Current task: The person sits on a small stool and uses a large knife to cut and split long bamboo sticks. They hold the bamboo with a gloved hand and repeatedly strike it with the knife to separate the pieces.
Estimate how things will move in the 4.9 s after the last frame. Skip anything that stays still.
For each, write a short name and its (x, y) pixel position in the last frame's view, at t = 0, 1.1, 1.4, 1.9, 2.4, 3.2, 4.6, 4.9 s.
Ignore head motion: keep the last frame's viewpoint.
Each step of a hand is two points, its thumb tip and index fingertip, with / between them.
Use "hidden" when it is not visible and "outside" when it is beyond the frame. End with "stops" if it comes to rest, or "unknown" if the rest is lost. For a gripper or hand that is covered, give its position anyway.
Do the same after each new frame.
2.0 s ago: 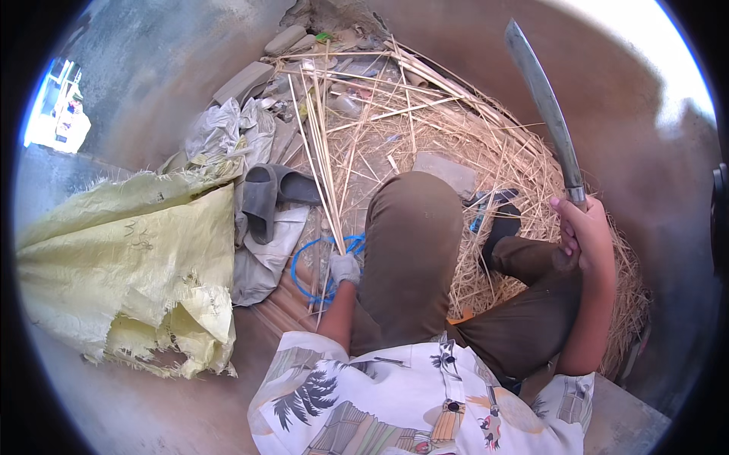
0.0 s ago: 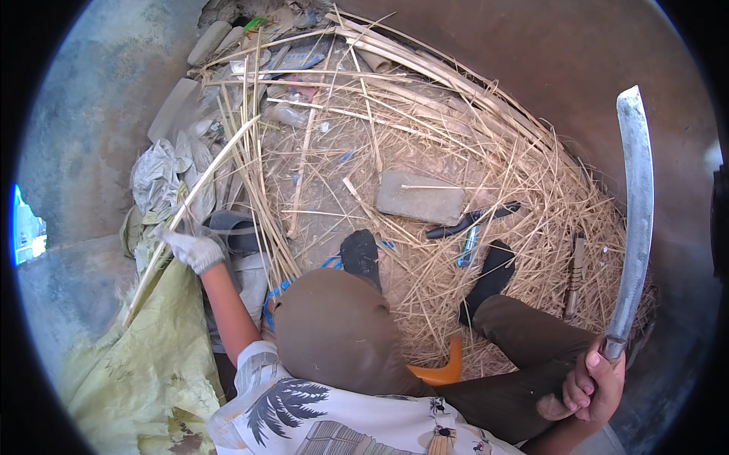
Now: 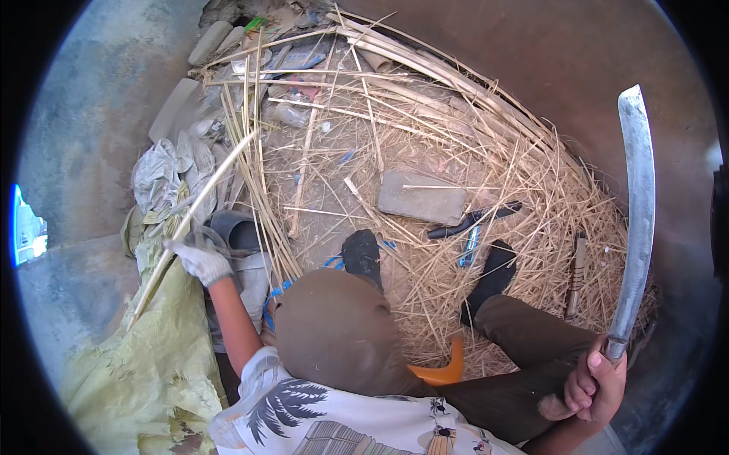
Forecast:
large steel machete with wooden handle: (639, 250) (621, 232) (618, 236) (616, 238) (607, 232) (589, 216) (591, 225) (590, 222)
narrow bamboo stick: (191, 212) (189, 243) stops
bundle of thin bamboo strips: (257, 193) (257, 193) (218, 157) (179, 259) (192, 226) (218, 245) (197, 221) (197, 188)
bunch of loose bamboo splints: (330, 110) (339, 106) (309, 96) (262, 135) (237, 111) (192, 111) (193, 130) (193, 130)
blue plastic strap: (277, 296) (277, 296) (316, 281) (312, 289) (306, 292) (295, 290) (263, 297) (246, 292)
left hand: (176, 239)/(188, 235) (333, 113)/(335, 113) (307, 98)/(311, 93) (230, 188)/(223, 188) (213, 156)/(210, 155) (193, 139)/(186, 137) (207, 226)/(189, 219) (307, 219)/(289, 208)
right hand: (601, 351)/(600, 357) (592, 338)/(594, 349) (593, 336)/(592, 348) (588, 342)/(588, 353) (586, 331)/(588, 340) (577, 321)/(580, 327) (579, 326)/(584, 336) (576, 325)/(581, 336)

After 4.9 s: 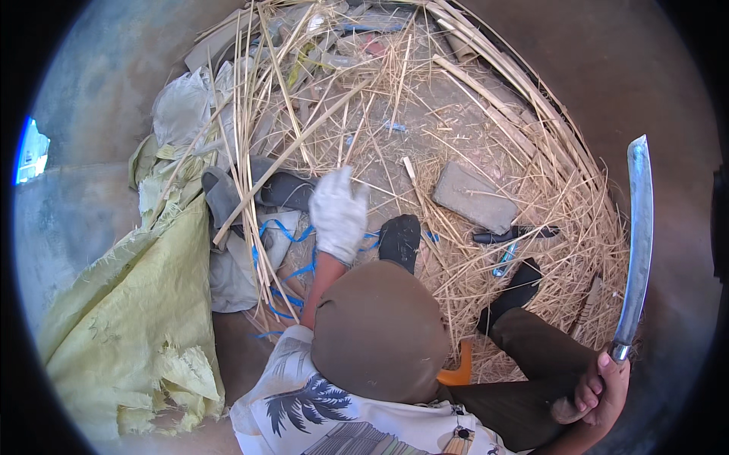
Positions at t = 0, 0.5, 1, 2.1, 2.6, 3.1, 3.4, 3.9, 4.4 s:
large steel machete with wooden handle: (638, 271) (649, 276) (640, 304) (633, 316) (637, 320) (642, 330) (643, 330) (648, 331) (647, 336)
wide bamboo slat: hidden hidden (543, 111) (543, 111) (543, 111) (574, 119) (575, 85) hidden hidden
left hand: (367, 190)/(350, 173) (433, 227)/(433, 222) (488, 151)/(466, 136) (505, 145)/(501, 127) (514, 140)/(503, 124) (564, 55)/(554, 28) unknown
right hand: (609, 352)/(607, 363) (617, 354)/(612, 364) (620, 357)/(617, 370) (613, 363)/(616, 374) (619, 360)/(619, 373) (625, 354)/(623, 367) (626, 349)/(623, 361) (631, 342)/(628, 347) (636, 336)/(631, 349)

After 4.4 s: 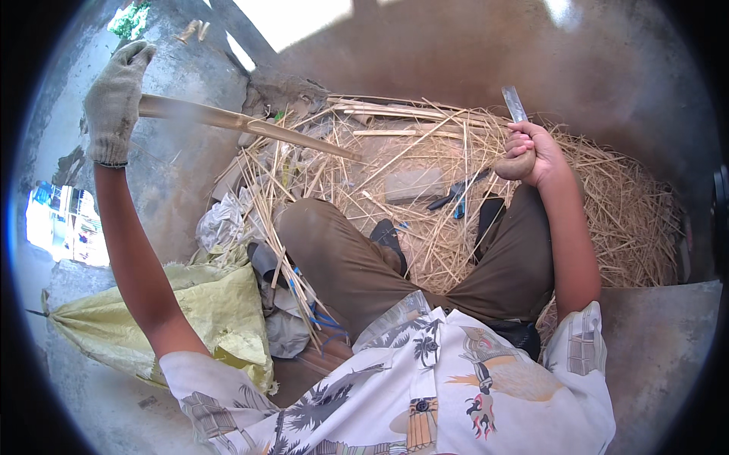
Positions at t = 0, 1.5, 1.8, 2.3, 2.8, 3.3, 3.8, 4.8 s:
large steel machete with wooden handle: (518, 114) (525, 114) (528, 114) (541, 124) (543, 125) (537, 128) (533, 131) (527, 125)
long bamboo slat: hidden hidden hidden hidden (439, 112) (433, 119) (429, 118) (394, 75)
wide bamboo slat: (245, 123) (259, 137) (310, 98) (485, 150) stops
left hand: (157, 53)/(151, 45) (78, 137)/(77, 167) (100, 158)/(97, 172) (310, 99)/(305, 108) (409, 129)/(394, 110) (412, 118)/(415, 115) (411, 122)/(411, 121) (373, 56)/(375, 49)
right hand: (513, 123)/(525, 132) (526, 127)/(535, 131) (530, 127)/(538, 133) (546, 134)/(552, 140) (553, 145)/(563, 153) (550, 162)/(551, 160) (544, 161)/(545, 161) (536, 154)/(539, 150)

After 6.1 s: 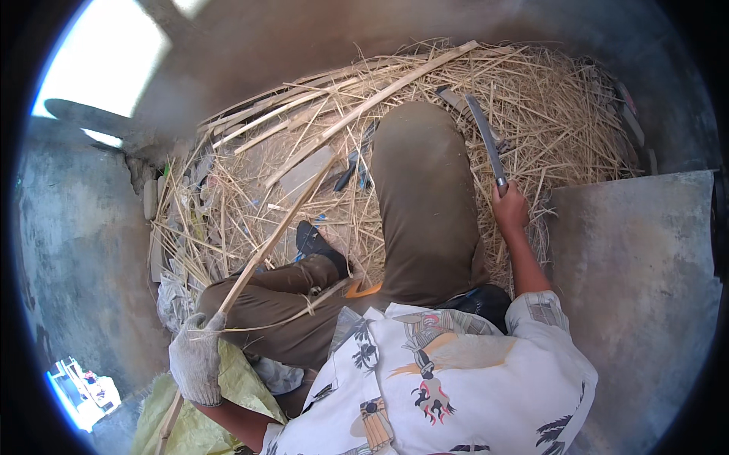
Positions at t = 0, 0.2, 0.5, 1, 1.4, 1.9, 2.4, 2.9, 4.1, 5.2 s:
large steel machete with wooden handle: (492, 154) (484, 165) (497, 161) (491, 117) hidden hidden hidden hidden hidden (518, 222)
black kitchen knife: (354, 162) (354, 162) (354, 162) (354, 162) (354, 162) (362, 157) (323, 157) (254, 179) (414, 21) (334, 109)
long bamboo slat: (265, 248) (270, 251) (273, 250) (270, 252) (245, 251) (240, 231) (223, 241) (224, 258) (356, 161) (272, 288)
left hand: (212, 321)/(202, 316) (223, 327)/(217, 328) (229, 324)/(223, 327) (232, 323)/(225, 329) (238, 327)/(238, 338) (242, 327)/(244, 340) (239, 321)/(243, 330) (233, 326)/(243, 324) (246, 375)/(242, 324) (265, 421)/(182, 402)
right hand: (495, 185)/(507, 190) (490, 199)/(501, 201) (494, 193)/(503, 196) (484, 130)/(495, 143) (358, 138)/(364, 138) (346, 177)/(354, 178) (327, 150)/(328, 151) (232, 213)/(249, 215) outside/(410, 5) (302, 120)/(303, 123)

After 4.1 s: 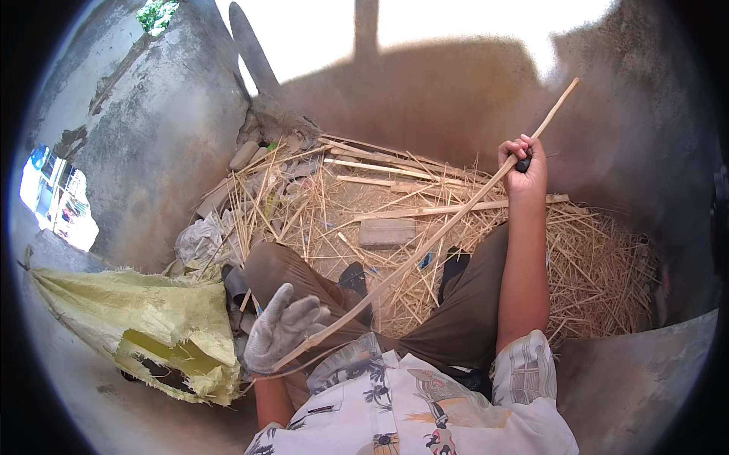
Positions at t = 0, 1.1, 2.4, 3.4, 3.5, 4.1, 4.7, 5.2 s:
black kitchen knife: (525, 158) (444, 192) (406, 160) (419, 140) (410, 150) (446, 159) (373, 221) (397, 197)
long bamboo slat: (439, 237) (345, 271) (305, 282) (293, 241) (283, 235) (258, 256) (269, 256) (283, 269)
left hand: (260, 321)/(289, 285) (272, 349)/(214, 284) (150, 401)/(190, 360) (198, 278)/(244, 245) (184, 270)/(229, 234) (155, 297)/(202, 292) (167, 319)/(216, 304) (172, 329)/(220, 310)
right hand: (522, 135)/(528, 146) (420, 186)/(418, 189) (401, 178)/(403, 188) (407, 163)/(409, 177) (400, 176)/(402, 186) (412, 197)/(412, 209) (389, 236)/(394, 253) (389, 231)/(394, 245)

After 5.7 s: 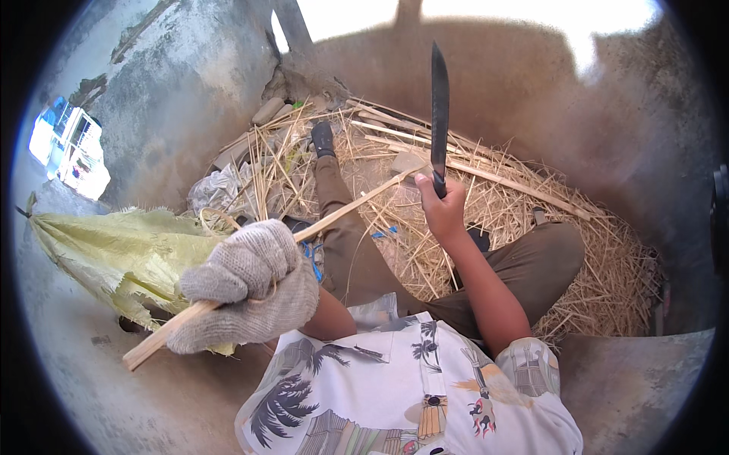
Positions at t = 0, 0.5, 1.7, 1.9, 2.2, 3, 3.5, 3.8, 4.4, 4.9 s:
black kitchen knife: (439, 148) (428, 209) (428, 193) (449, 152) (400, 189) (456, 144) (438, 152) (419, 211) (388, 210) (374, 198)
long bamboo slat: (316, 227) (306, 200) (289, 196) (289, 201) (293, 199) (283, 203) (286, 201) (275, 207) (278, 185) (281, 188)
left hand: (181, 333)/(245, 295) (172, 253)/(238, 233) (155, 267)/(200, 237) (155, 274)/(205, 251) (159, 273)/(213, 251) (160, 259)/(211, 247) (167, 258)/(227, 235) (164, 238)/(222, 233) (150, 254)/(191, 200) (147, 251)/(188, 206)
right hand: (417, 179)/(424, 202) (421, 216)/(425, 227) (417, 201)/(424, 211) (427, 178)/(426, 191) (398, 208)/(404, 218) (419, 170)/(420, 193) (412, 183)/(415, 198) (409, 220)/(412, 231) (385, 226)/(390, 235) (382, 224)/(387, 230)

